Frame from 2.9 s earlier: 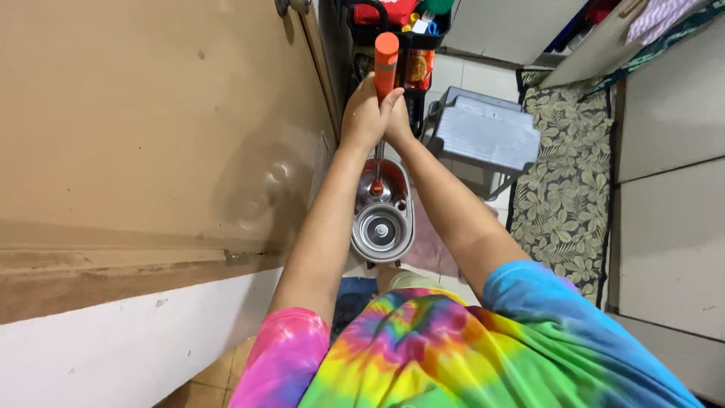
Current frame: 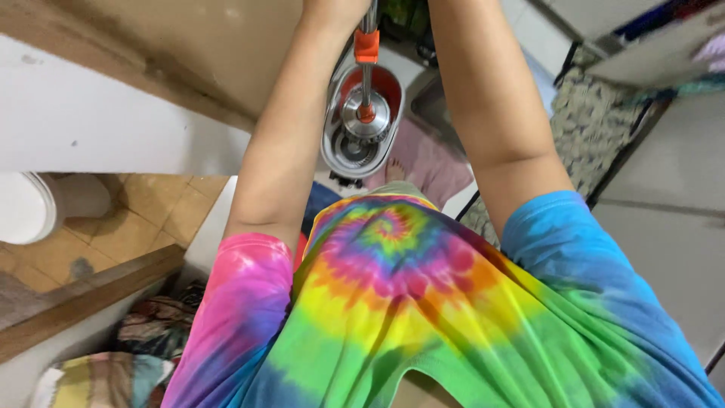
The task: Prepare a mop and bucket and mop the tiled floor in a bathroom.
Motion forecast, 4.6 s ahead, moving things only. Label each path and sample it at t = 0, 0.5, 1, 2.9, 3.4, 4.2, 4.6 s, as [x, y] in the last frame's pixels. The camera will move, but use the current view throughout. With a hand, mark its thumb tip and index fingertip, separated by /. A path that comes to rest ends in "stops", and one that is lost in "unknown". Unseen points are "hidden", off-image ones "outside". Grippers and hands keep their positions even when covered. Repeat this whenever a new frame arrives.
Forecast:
spin mop with orange handle: hidden hidden [349, 113] [333, 104] [348, 94] [340, 57] [345, 82]

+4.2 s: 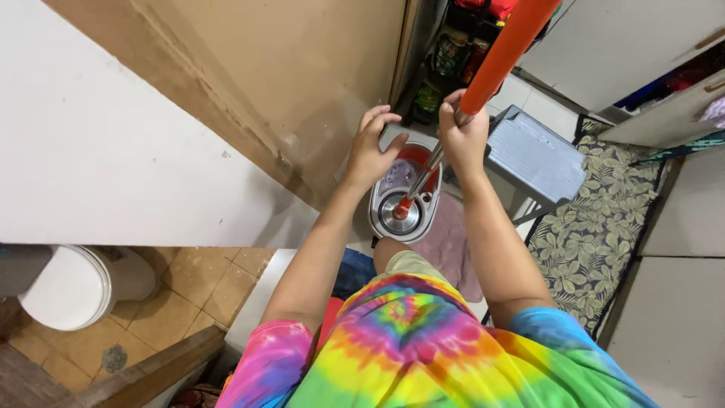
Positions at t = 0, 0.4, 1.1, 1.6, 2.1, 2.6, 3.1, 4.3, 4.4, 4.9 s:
spin mop with orange handle: [442, 145] [436, 164] [441, 148] [448, 148] [450, 146] [454, 134] [468, 114] [457, 126] [457, 123] [444, 127]
left hand: [404, 136]/[395, 118] [377, 142]/[367, 126] [382, 148]/[373, 131] [403, 157]/[392, 137] [411, 161]/[402, 140] [426, 135]/[416, 109] [482, 125]/[474, 74] [461, 123]/[461, 99] [461, 123]/[461, 100] [450, 122]/[452, 93]
right hand: [445, 104]/[448, 101] [443, 126]/[448, 126] [446, 95]/[457, 102] [470, 78]/[486, 73] [470, 68]/[476, 87] [467, 55]/[473, 76] [478, 43]/[483, 64] [461, 48]/[470, 69] [462, 47]/[470, 66] [444, 49]/[453, 70]

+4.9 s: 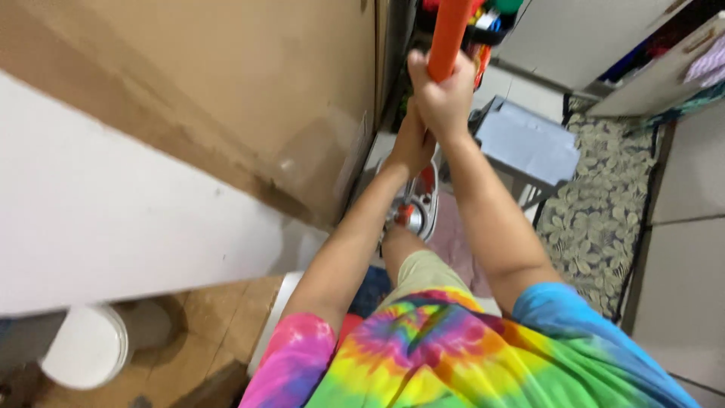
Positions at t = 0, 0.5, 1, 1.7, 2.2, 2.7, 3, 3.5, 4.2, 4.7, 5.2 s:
spin mop with orange handle: [428, 130] [434, 128] [447, 121] [448, 122] [453, 124] [441, 124] [450, 118] [450, 125] [460, 137] [458, 129] [458, 127]
left hand: [434, 124]/[431, 96] [440, 126]/[436, 102] [454, 127]/[447, 96] [450, 128]/[449, 97] [455, 127]/[455, 99] [446, 129]/[445, 96] [450, 127]/[452, 91] [455, 132]/[455, 98] [463, 137]/[463, 105] stops
right hand: [415, 57]/[427, 75] [425, 58]/[437, 73] [441, 61]/[453, 76] [440, 62]/[451, 78] [446, 67]/[456, 81] [433, 65]/[446, 78] [442, 62]/[454, 74] [442, 70]/[454, 85] [456, 73]/[467, 83] [451, 70]/[463, 85] [453, 69]/[464, 78]

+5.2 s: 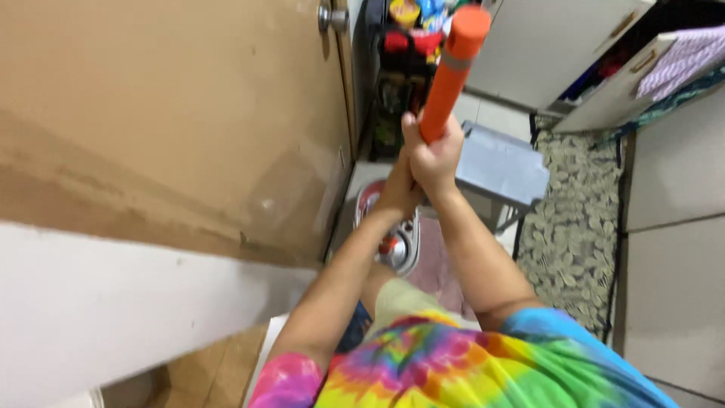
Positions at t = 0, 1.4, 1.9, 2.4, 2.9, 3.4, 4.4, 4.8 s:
spin mop with orange handle: [421, 168] [422, 158] [424, 170] [444, 159] [424, 164] [428, 171] [433, 154] [420, 154]
left hand: [427, 172]/[424, 141] [427, 165]/[428, 127] [427, 170]/[427, 135] [441, 169]/[446, 138] [432, 167]/[430, 134] [436, 168]/[434, 133] [439, 159]/[440, 131] [427, 158]/[428, 127]
right hand: [408, 117]/[420, 125] [414, 111]/[425, 115] [414, 116]/[426, 123] [439, 113]/[448, 122] [420, 115]/[432, 120] [421, 120]/[433, 121] [428, 105]/[438, 106] [412, 106]/[423, 109]

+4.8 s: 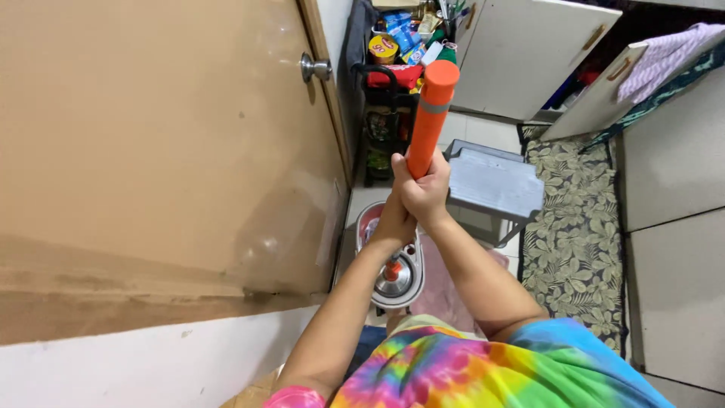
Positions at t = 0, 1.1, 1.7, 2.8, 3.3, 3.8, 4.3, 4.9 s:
spin mop with orange handle: [411, 198] [419, 215] [420, 221] [418, 190] [418, 208] [436, 216] [432, 239] [461, 238]
left hand: [419, 200]/[417, 169] [423, 221]/[421, 186] [424, 221]/[423, 186] [428, 196]/[419, 165] [417, 231]/[407, 201] [402, 247]/[409, 249] [393, 265]/[398, 266] [391, 265]/[395, 265]
right hand: [398, 156]/[409, 159] [406, 181]/[417, 186] [406, 180]/[418, 184] [405, 148]/[416, 149] [406, 172]/[416, 169] [437, 187]/[450, 193] [415, 204]/[427, 197] [423, 194]/[432, 188]

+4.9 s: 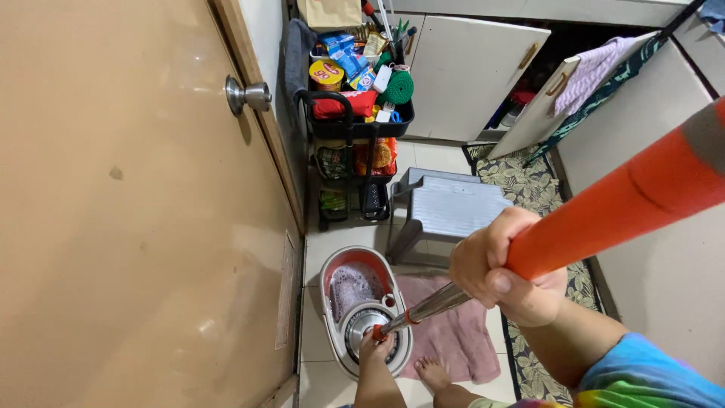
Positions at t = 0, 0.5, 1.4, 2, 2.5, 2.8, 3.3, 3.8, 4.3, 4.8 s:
spin mop with orange handle: [470, 288] [466, 301] [370, 278] outside outside outside outside outside outside outside
left hand: [372, 322]/[376, 322] [365, 316]/[366, 312] [384, 314]/[367, 308] outside outside outside outside outside outside outside
right hand: [494, 278]/[502, 264] [487, 289]/[498, 277] [347, 282]/[373, 288] outside outside unknown

